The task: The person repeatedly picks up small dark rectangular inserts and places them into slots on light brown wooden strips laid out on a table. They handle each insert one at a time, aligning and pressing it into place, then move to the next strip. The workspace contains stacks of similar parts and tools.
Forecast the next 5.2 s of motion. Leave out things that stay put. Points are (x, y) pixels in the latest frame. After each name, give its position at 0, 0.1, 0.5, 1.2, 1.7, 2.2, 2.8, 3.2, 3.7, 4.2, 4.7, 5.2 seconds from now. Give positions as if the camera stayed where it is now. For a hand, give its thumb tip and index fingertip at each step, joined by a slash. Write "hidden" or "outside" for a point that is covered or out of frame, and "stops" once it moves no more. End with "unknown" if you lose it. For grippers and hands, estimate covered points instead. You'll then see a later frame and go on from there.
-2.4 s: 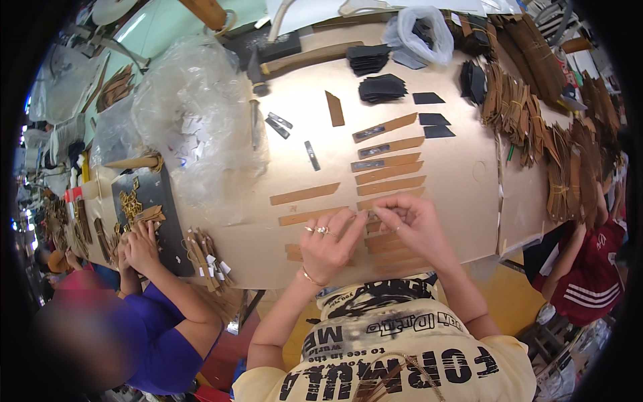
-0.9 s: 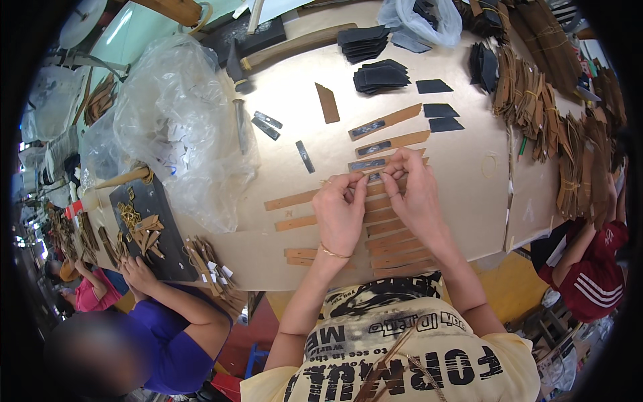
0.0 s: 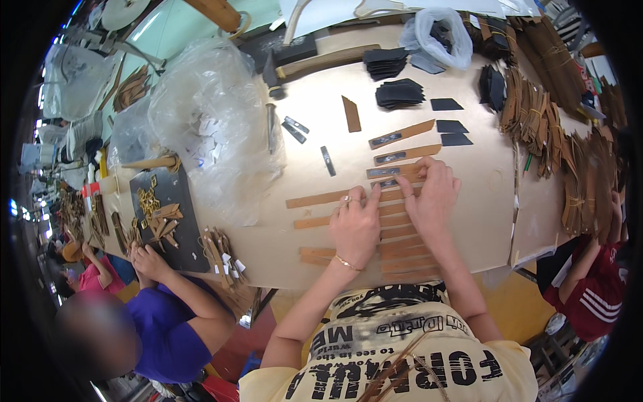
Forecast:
small dark rectangular insert: (328, 161) (328, 161) (328, 160) (330, 172) (322, 178) (325, 183) (314, 180) (309, 174) (312, 150) (315, 152) (337, 135) (334, 145)
small dark rectangular insert: hidden hidden hidden hidden hidden hidden hidden hidden (248, 160) (280, 163) (280, 163) (286, 158)
small dark rectangular insert: hidden hidden hidden hidden hidden hidden hidden hidden hidden hidden (273, 153) (298, 154)
left hand: (370, 204)/(377, 186) (373, 205)/(378, 187) (342, 181)/(336, 174) (330, 192)/(329, 184) (329, 195)/(326, 185) (328, 197)/(327, 185) (307, 194)/(306, 182) (313, 190)/(312, 180) (256, 180)/(247, 171) (318, 171)/(315, 164) (277, 170)/(273, 164) (305, 165)/(299, 159)
right hand: (401, 179)/(416, 163) (403, 177)/(418, 161) (423, 180)/(431, 175) (351, 192)/(346, 183) (347, 191)/(346, 184) (341, 198)/(340, 194) (333, 195)/(333, 191) (327, 190)/(326, 185) (341, 161)/(337, 158) (334, 167)/(330, 161) (356, 146)/(357, 145) (337, 169)/(344, 167)

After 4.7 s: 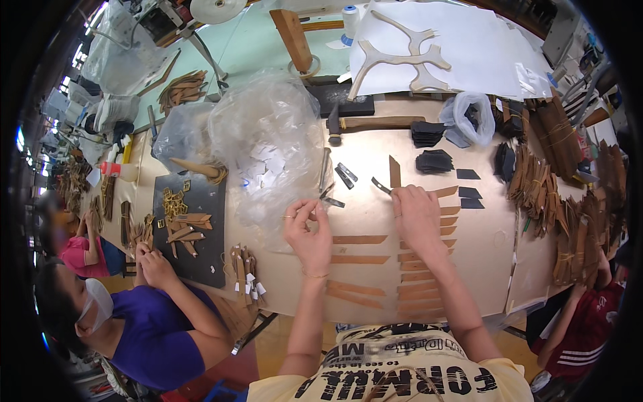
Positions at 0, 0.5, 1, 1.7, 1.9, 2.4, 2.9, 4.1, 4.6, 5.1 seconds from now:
small dark rectangular insert: (335, 202) (330, 198) (351, 219) (362, 214) (362, 216) (359, 217) (360, 219) (366, 224) (359, 221) (402, 267)
small dark rectangular insert: (327, 191) (346, 196) stops
left hand: (323, 206)/(320, 200) (342, 208)/(338, 202) (344, 225)/(345, 217) (359, 229)/(360, 217) (359, 229)/(359, 216) (354, 224)/(354, 217) (353, 223)/(352, 216) (358, 226)/(359, 216) (341, 221)/(341, 216) (378, 251)/(378, 236)
right hand: (393, 199)/(393, 198) (372, 216)/(378, 215) (360, 230)/(359, 226) (372, 228)/(371, 224) (369, 227)/(370, 224) (365, 226)/(367, 221) (367, 227)/(366, 223) (370, 225)/(369, 226) (373, 227)/(372, 226) (419, 272)/(419, 270)

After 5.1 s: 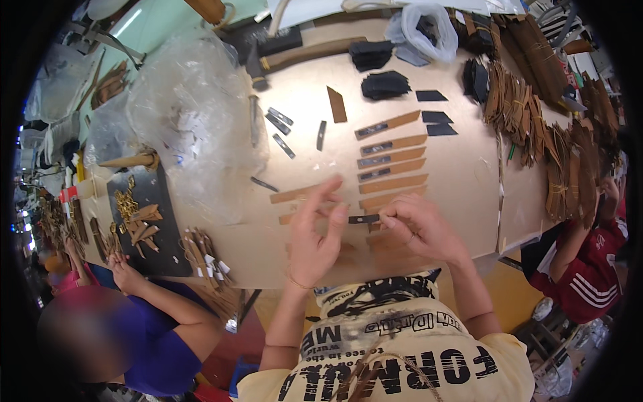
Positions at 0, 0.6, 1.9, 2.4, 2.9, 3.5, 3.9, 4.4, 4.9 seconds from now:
small dark rectangular insert: (364, 219) (381, 195) (379, 186) (377, 187) (369, 190) (371, 190) (379, 191) stops
left hand: (333, 203)/(329, 185) (369, 196)/(364, 193) (368, 187)/(362, 187) (352, 203)/(364, 190) (355, 197)/(355, 186) (364, 195)/(362, 191) (365, 192)/(355, 178) (366, 194)/(360, 199) (366, 195)/(359, 191)
right hand: (387, 221)/(386, 219) (389, 198)/(393, 196) (390, 190)/(397, 171) (397, 193)/(390, 175) (384, 203)/(379, 186) (382, 204)/(379, 190) (382, 201)/(382, 195) (384, 197)/(386, 194) (395, 187)/(388, 175)

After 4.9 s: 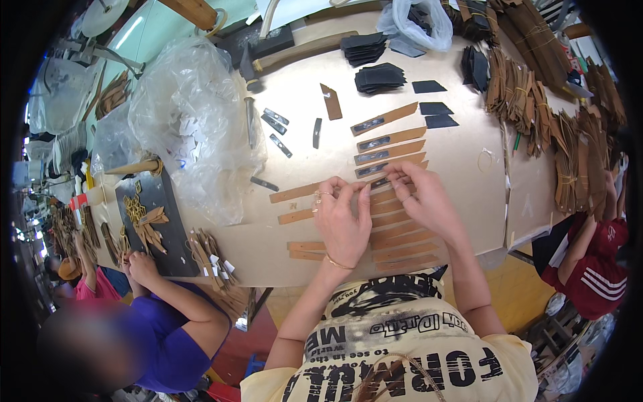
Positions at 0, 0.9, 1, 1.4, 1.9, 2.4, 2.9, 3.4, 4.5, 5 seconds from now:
small dark rectangular insert: (316, 133) (316, 133) (316, 133) (316, 133) (316, 133) (316, 133) (320, 147) (401, 242) (379, 231) (374, 204)
left hand: (366, 191)/(359, 188) (373, 194)/(365, 195) (378, 196)/(373, 196) (363, 191)/(358, 193) (365, 192)/(358, 193) (336, 183)/(329, 178) (312, 153)/(313, 154) (389, 238)/(388, 235) (376, 234)/(378, 229) (364, 211)/(360, 208)
right hand: (396, 183)/(388, 171) (401, 187)/(388, 174) (402, 187)/(388, 174) (402, 188)/(389, 175) (399, 194)/(385, 176) (389, 205)/(380, 180) (406, 199)/(411, 173) (410, 243)/(410, 218) (390, 250)/(393, 225) (390, 208)/(395, 202)

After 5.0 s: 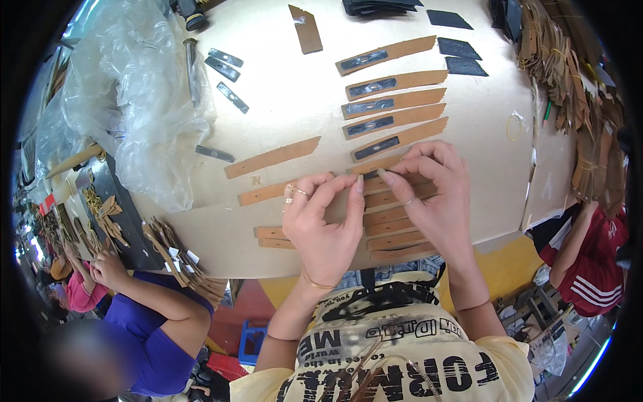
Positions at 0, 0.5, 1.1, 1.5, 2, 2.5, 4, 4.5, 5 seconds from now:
small dark rectangular insert: (215, 154) (215, 154) (215, 154) (215, 154) (215, 154) (215, 154) (412, 257) (408, 261) (396, 232)
left hand: (356, 184)/(350, 180) (354, 181)/(348, 180) (354, 181)/(348, 179) (343, 193)/(352, 173) (342, 202)/(356, 172) (233, 155)/(215, 151) (400, 261)/(409, 246) (391, 245)/(403, 234) (384, 238)/(392, 227)
right hand: (392, 179)/(399, 171) (393, 175)/(400, 168) (392, 174)/(398, 168) (393, 172)/(398, 159) (401, 157)/(421, 138) (437, 166)/(440, 157) (403, 251)/(414, 241) (402, 247)/(412, 236) (386, 251)/(405, 240)

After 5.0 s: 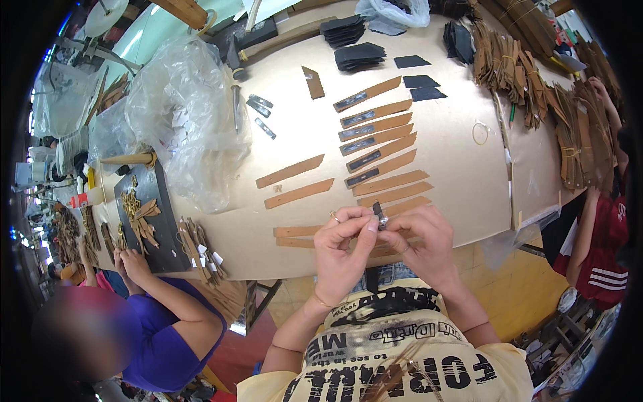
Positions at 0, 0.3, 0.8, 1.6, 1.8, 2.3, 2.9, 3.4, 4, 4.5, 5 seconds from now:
small dark rectangular insert: (380, 214) (380, 226) (386, 240) (398, 266) (376, 223) (374, 197) (372, 192) (372, 192) (369, 193) (370, 194) (377, 191)
left hand: (374, 226)/(380, 217) (373, 226)/(377, 218) (376, 235)/(380, 227) (385, 274)/(393, 266) (369, 233)/(367, 213) (364, 205)/(359, 198) (362, 199)/(356, 195) (362, 201)/(357, 196) (353, 215)/(358, 194) (355, 225)/(361, 196) (351, 224)/(362, 195)
right hand: (378, 240)/(393, 229) (384, 238)/(390, 235) (494, 200)/(494, 196) (392, 259)/(377, 248) (389, 225)/(386, 209) (387, 200)/(387, 183) (384, 192)/(394, 170) (385, 192)/(400, 168) (385, 191)/(399, 167) (382, 189)/(397, 164) (403, 182)/(416, 179)

